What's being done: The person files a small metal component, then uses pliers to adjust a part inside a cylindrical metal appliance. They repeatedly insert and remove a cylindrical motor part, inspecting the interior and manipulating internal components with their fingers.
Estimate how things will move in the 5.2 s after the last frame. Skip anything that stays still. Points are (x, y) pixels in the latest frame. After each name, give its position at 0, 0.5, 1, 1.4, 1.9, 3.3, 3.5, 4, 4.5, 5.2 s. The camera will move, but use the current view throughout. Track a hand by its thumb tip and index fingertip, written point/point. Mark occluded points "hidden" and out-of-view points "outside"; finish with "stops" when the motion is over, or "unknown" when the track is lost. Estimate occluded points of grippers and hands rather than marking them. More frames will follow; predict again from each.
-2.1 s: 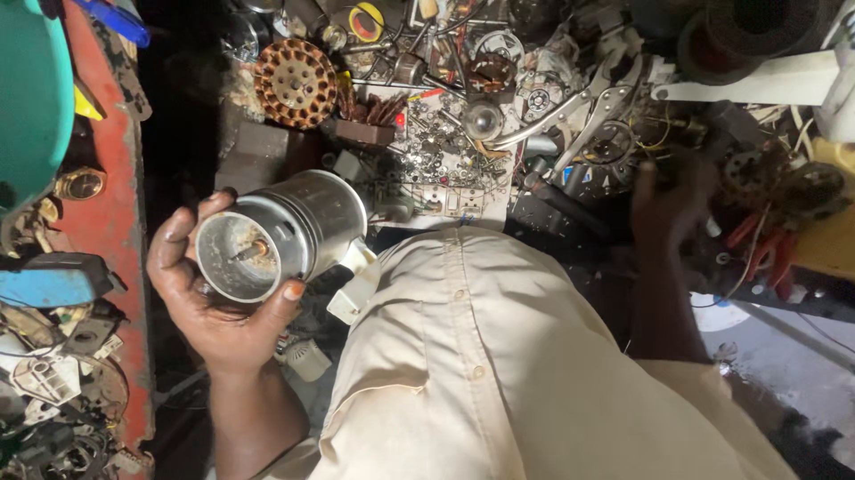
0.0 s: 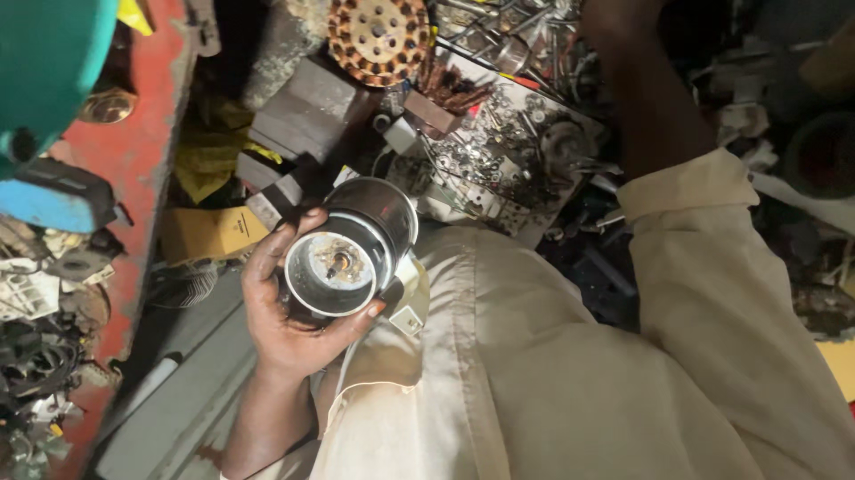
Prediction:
steel mixer jar with white handle: (350, 251) (321, 275) (338, 289) (319, 326) (377, 284) (409, 208) (404, 213) (416, 222) (402, 246) (389, 236)
small cylindrical metal bushing: hidden hidden (560, 151) (578, 210) (600, 216) hidden hidden (612, 140) (602, 180) hidden
left hand: (374, 309)/(284, 232) (346, 327)/(252, 261) (359, 331)/(266, 272) (342, 361)/(240, 312) (392, 308)/(305, 246) (426, 252)/(350, 183) (422, 257)/(348, 189) (428, 266)/(356, 189) (418, 285)/(342, 211) (407, 278)/(327, 213)

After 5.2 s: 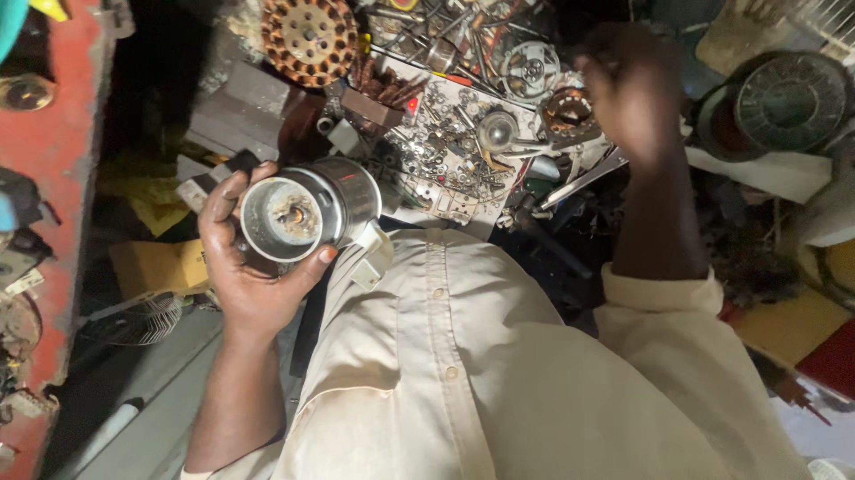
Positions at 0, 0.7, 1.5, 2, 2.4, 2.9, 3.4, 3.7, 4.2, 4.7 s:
steel mixer jar with white handle: (310, 209) (358, 163) (351, 172) (352, 200) (337, 215) (333, 201) (324, 195) (326, 208) (385, 228) (351, 250)
small cylindrical metal bushing: hidden hidden (530, 80) (521, 113) (527, 132) (505, 118) (501, 180) (511, 180) (397, 233) (340, 210)
left hand: (333, 251)/(242, 187) (376, 210)/(303, 132) (371, 221)/(299, 142) (369, 243)/(296, 164) (358, 255)/(282, 179) (356, 242)/(275, 167) (241, 187)/(285, 153) (366, 250)/(263, 157) (417, 264)/(352, 174) (400, 281)/(314, 192)
right hand: (579, 65)/(579, 54) (494, 66)/(483, 63) (505, 83)/(504, 66) (520, 123)/(530, 102) (531, 133)/(534, 111) (509, 123)/(514, 102) (500, 185)/(510, 167) (511, 191)/(519, 179) (413, 243)/(391, 220) (397, 253)/(359, 239)

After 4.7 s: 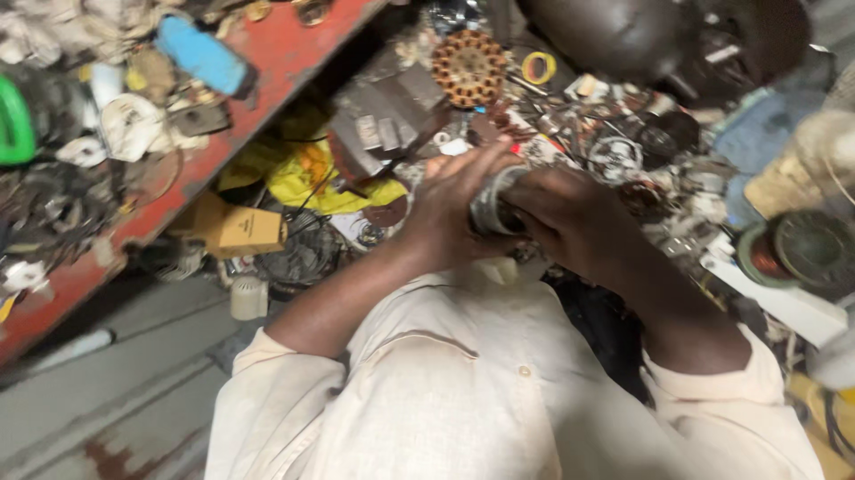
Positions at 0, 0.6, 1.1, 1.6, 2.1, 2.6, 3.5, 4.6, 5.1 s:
steel mixer jar with white handle: (497, 203) (197, 210) (193, 217) (200, 220) (224, 211) (236, 207) (251, 203) (254, 201) (263, 193)
small cylindrical metal bushing: (498, 171) (447, 151) (434, 136) hidden hidden hidden hidden (379, 127) (378, 130)
dark rectangular metal block: (377, 132) (377, 132) (377, 132) (376, 136) (380, 136) (388, 133) (386, 136) (353, 140) (353, 140)
left hand: (513, 249)/(505, 142) (191, 228)/(100, 190) (204, 235)/(131, 206) (217, 236)/(155, 203) (244, 223)/(185, 190) (260, 218)/(198, 186) (276, 214)/(215, 180) (282, 219)/(220, 179) (293, 218)/(228, 170)
right hand: (527, 221)/(511, 194) (445, 165)/(441, 146) (419, 129)/(423, 120) (378, 155)/(397, 116) (382, 156)/(395, 121) (395, 155)/(397, 115) (410, 148)/(371, 102) (377, 141)/(364, 93) (377, 147)/(366, 94)

